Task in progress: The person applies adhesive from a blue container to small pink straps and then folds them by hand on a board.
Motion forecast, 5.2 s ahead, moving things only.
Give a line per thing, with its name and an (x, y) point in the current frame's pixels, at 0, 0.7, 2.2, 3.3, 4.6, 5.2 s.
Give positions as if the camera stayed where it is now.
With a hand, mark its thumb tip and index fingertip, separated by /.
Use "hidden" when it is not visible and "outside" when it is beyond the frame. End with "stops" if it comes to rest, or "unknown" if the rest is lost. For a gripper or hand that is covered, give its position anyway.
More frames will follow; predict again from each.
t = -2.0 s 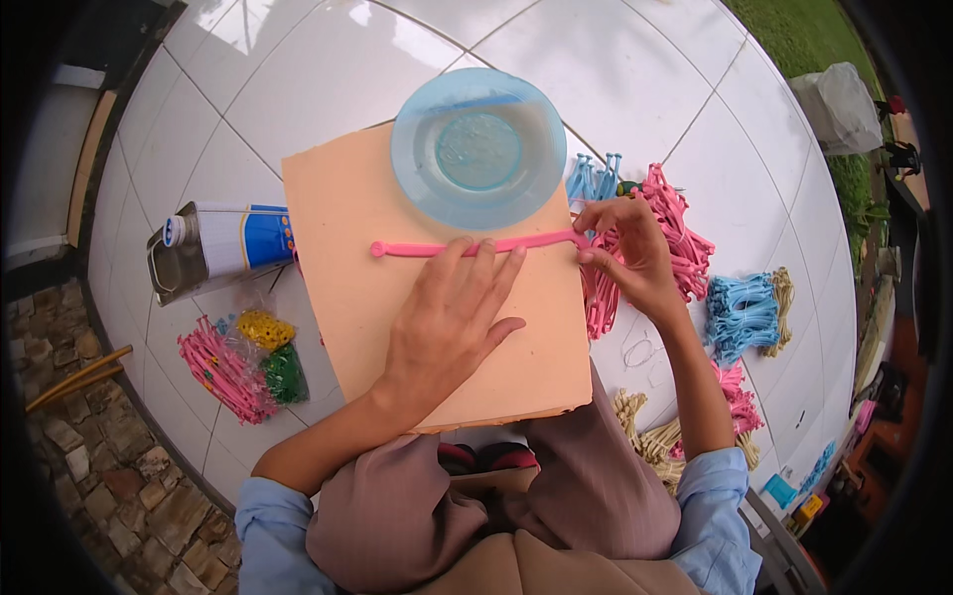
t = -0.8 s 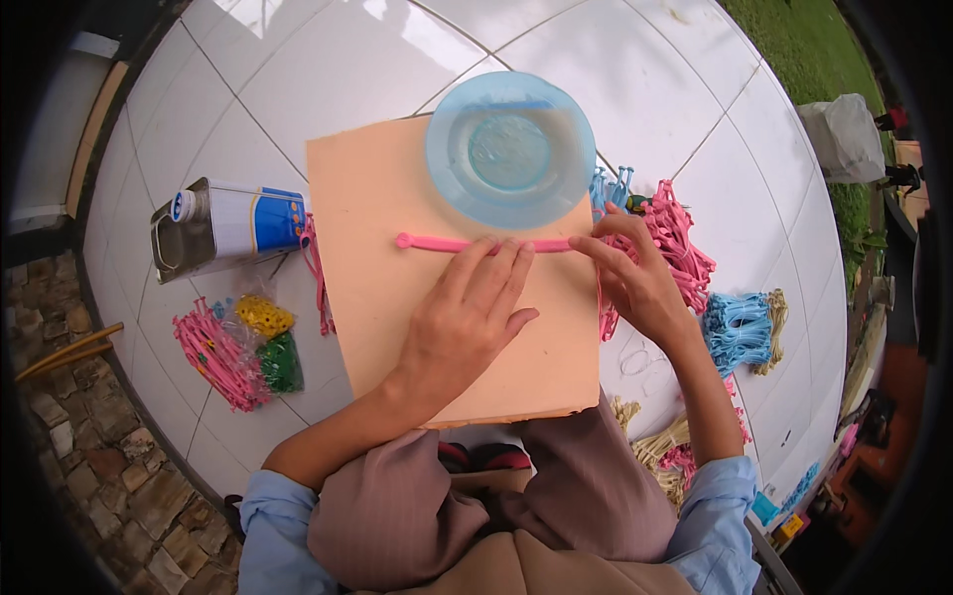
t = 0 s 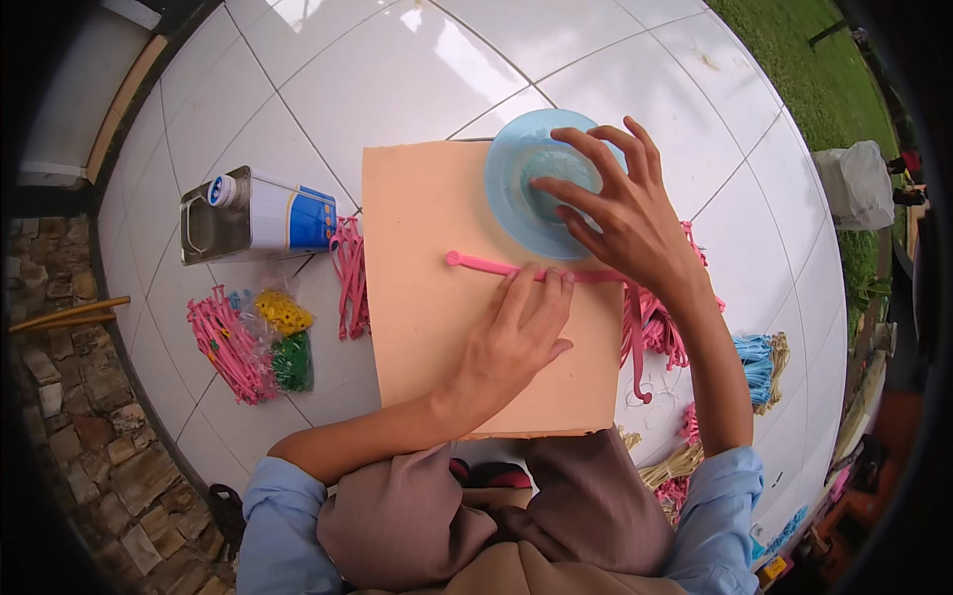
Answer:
pink sandal straps: (596, 277) (607, 276) (623, 314) (811, 518) (795, 453) (684, 387)
left hand: (561, 340)/(563, 279) (557, 341)/(564, 278) (528, 336)/(541, 293) (794, 512)/(805, 498) outside/(758, 512) (596, 392)/(592, 368)
right hand: (571, 210)/(554, 189) (618, 305)/(600, 283) (646, 313)/(670, 293) unknown

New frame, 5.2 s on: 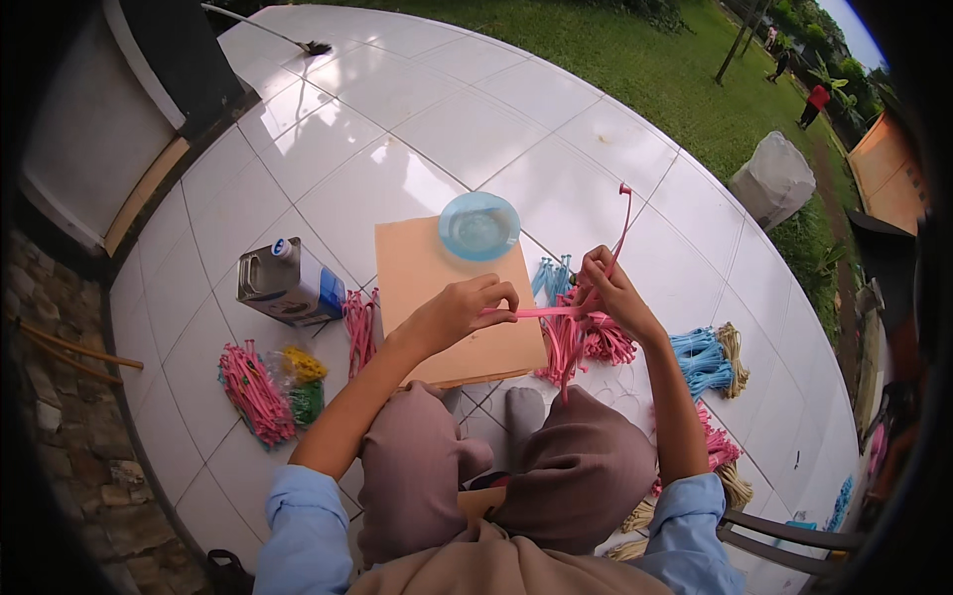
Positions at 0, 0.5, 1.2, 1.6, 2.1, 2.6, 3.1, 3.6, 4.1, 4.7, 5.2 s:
pink sandal straps: (576, 311) (533, 284) (532, 283) (533, 284) (531, 284) (518, 288) (510, 286) (510, 285) (510, 284) (511, 289) (506, 292)
left hand: (513, 316)/(506, 303) (477, 303)/(471, 296) (474, 308)/(492, 288) (473, 310)/(490, 289) (473, 310)/(488, 290) (474, 310)/(484, 290) (474, 303)/(486, 268) (478, 304)/(489, 270) (480, 301)/(492, 267) (474, 309)/(495, 290) (475, 311)/(495, 289)
right hand: (587, 257)/(582, 271) (538, 244)/(542, 256) (527, 243)/(532, 259) (532, 249)/(538, 258) (536, 261)/(556, 231) (542, 269)/(502, 237) (532, 253)/(490, 228) (495, 232)/(463, 228) (531, 243)/(504, 220) (535, 304)/(520, 281) (536, 307)/(514, 284)

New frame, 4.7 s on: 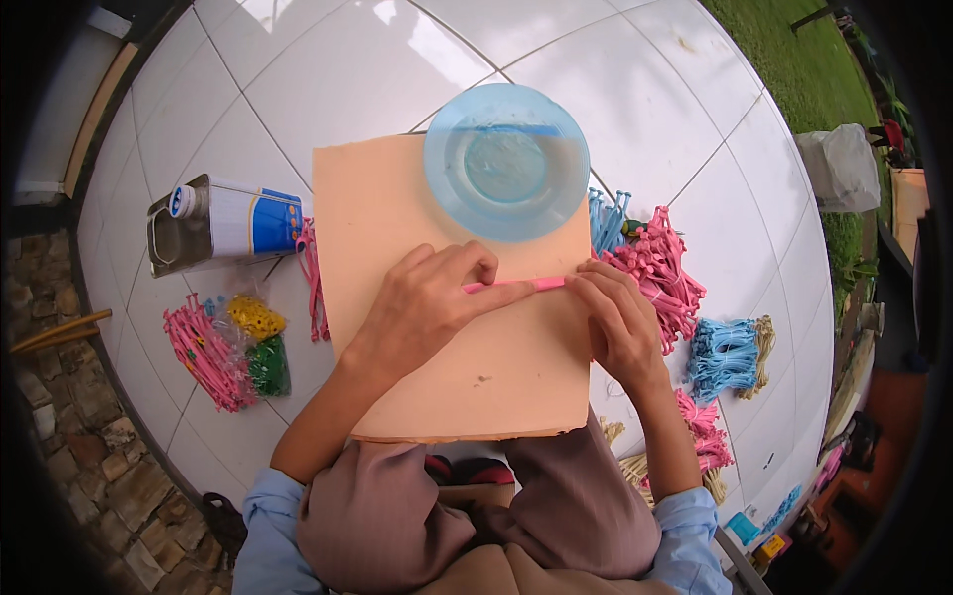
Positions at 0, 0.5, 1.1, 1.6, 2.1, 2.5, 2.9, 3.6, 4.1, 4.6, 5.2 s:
pink sandal straps: (554, 283) (545, 284) (573, 283) (685, 417) outside outside outside (208, 355) (280, 356) (317, 273) hidden
left hand: (488, 308)/(529, 283) (489, 312)/(528, 281) (483, 311)/(518, 287) (564, 399)/(578, 398) outside outside outside (232, 397)/(171, 325) (288, 361)/(258, 358) (307, 286)/(292, 264) outside/(717, 561)
right hand: (585, 307)/(574, 275) (585, 310)/(562, 276) (604, 270)/(645, 230) (701, 414)/(768, 347) outside outside outside (179, 323)/(245, 247) (329, 349)/(357, 303) (335, 296)/(364, 257) (753, 523)/(860, 503)

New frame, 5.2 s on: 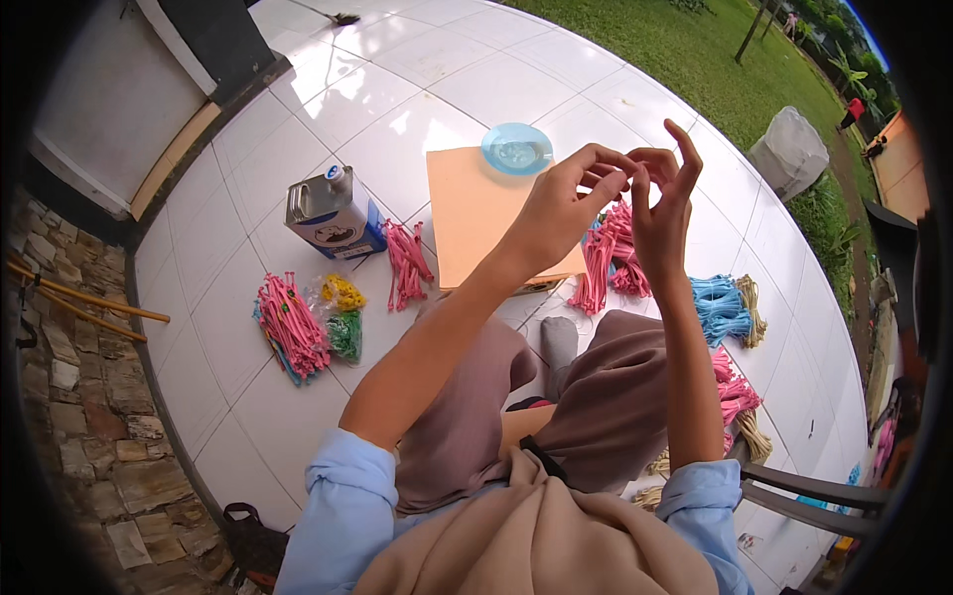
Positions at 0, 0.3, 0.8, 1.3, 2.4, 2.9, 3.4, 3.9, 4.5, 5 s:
pink sandal straps: hidden hidden (605, 265) (642, 241) (682, 152) (619, 106) (676, 121) (689, 168) (658, 187) (677, 206)
left hand: (623, 175)/(631, 171) (612, 277)/(610, 268) (591, 279)/(594, 262) (644, 247)/(636, 244) (591, 92)/(593, 78) (594, 92)/(614, 118) (626, 145)/(597, 109) (650, 189)/(645, 153) (662, 193)/(649, 203) (655, 219)/(653, 201)
right hand: (642, 166)/(670, 123) (633, 284)/(642, 254) (603, 287)/(623, 267) (637, 252)/(662, 240) (693, 155)/(717, 134) (628, 164)/(674, 141) (722, 168)/(756, 148) (722, 181)/(750, 142) (691, 156)/(691, 162) (738, 172)/(727, 148)

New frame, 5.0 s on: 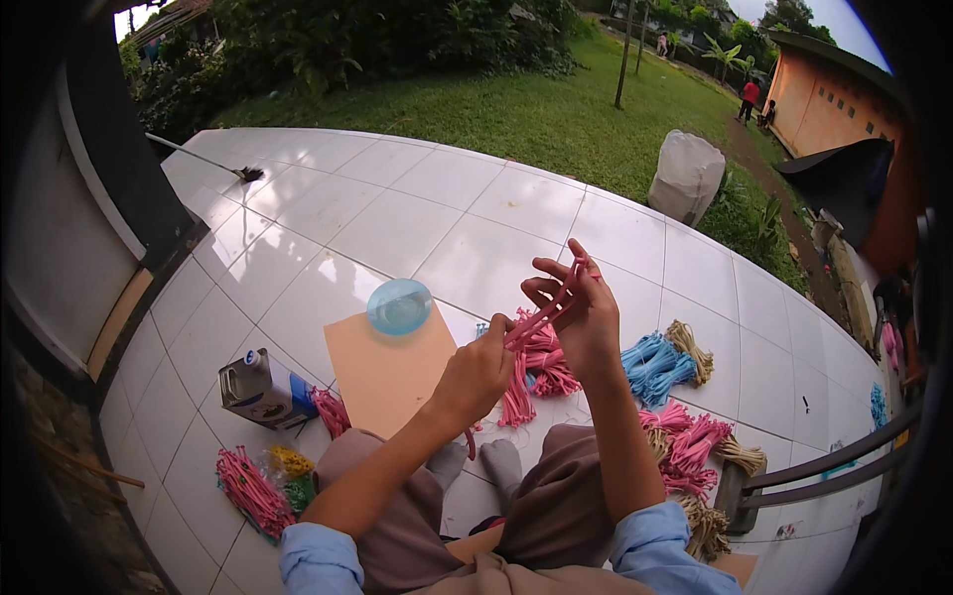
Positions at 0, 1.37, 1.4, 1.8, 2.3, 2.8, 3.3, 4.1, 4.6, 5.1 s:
pink sandal straps: (529, 327) (479, 330) (477, 334) (459, 344) (462, 341) (462, 343) (458, 343) (457, 345) (449, 353) (468, 348)
left hand: (511, 347)/(507, 329) (399, 348)/(391, 347) (399, 352)/(392, 350) (396, 380)/(415, 366) (396, 380)/(416, 368) (394, 379)/(424, 364) (394, 380)/(423, 361) (398, 376)/(427, 361) (398, 375)/(426, 360) (411, 384)/(432, 362)
right hand: (579, 268)/(566, 244) (501, 280)/(499, 301) (492, 289)/(493, 309) (469, 305)/(473, 325) (458, 304)/(463, 320) (456, 324)/(470, 317) (467, 334)/(463, 316) (476, 352)/(448, 357) (485, 356)/(448, 354) (479, 346)/(478, 319)

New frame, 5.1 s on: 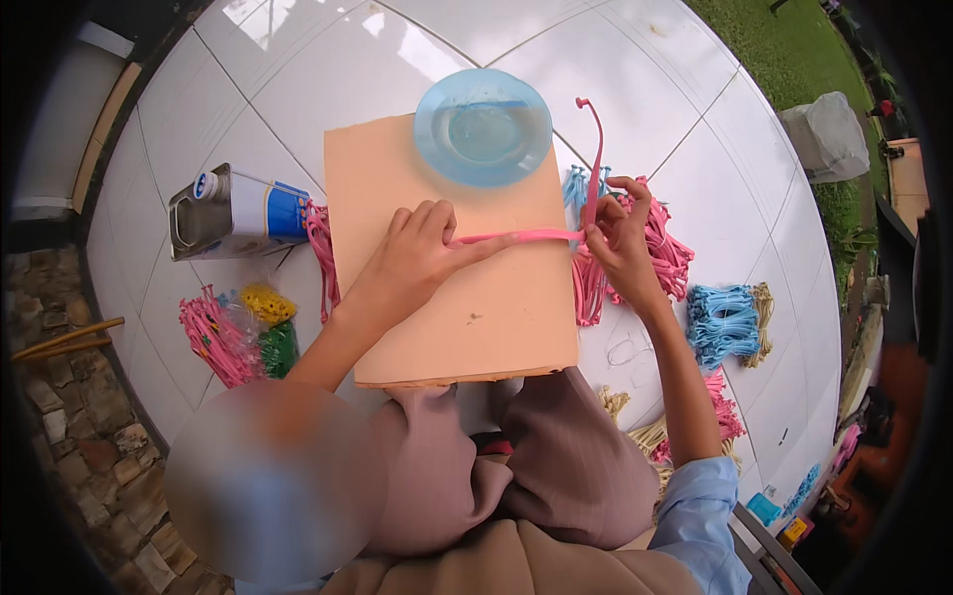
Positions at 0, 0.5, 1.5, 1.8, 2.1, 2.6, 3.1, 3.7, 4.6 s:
pink sandal straps: (578, 235) (760, 352) (770, 437) (694, 368) (735, 429) (705, 384) (663, 384) (683, 455) (660, 420)
left hand: (463, 264)/(513, 240) (583, 319)/(692, 493) (718, 413)/(689, 390) (716, 386)/(670, 366) (706, 328)/(708, 346) (672, 348)/(631, 301) (601, 393)/(626, 296) (595, 458)/(575, 378) (635, 433)/(719, 400)
right hand: (589, 229)/(605, 186) (863, 319)/(876, 156) (842, 491)/(890, 343) (732, 420)/(747, 311) (819, 408)/(824, 330) (727, 368)/(773, 314) (680, 368)/(697, 311) (733, 416)/(680, 316) (688, 390)/(762, 311)

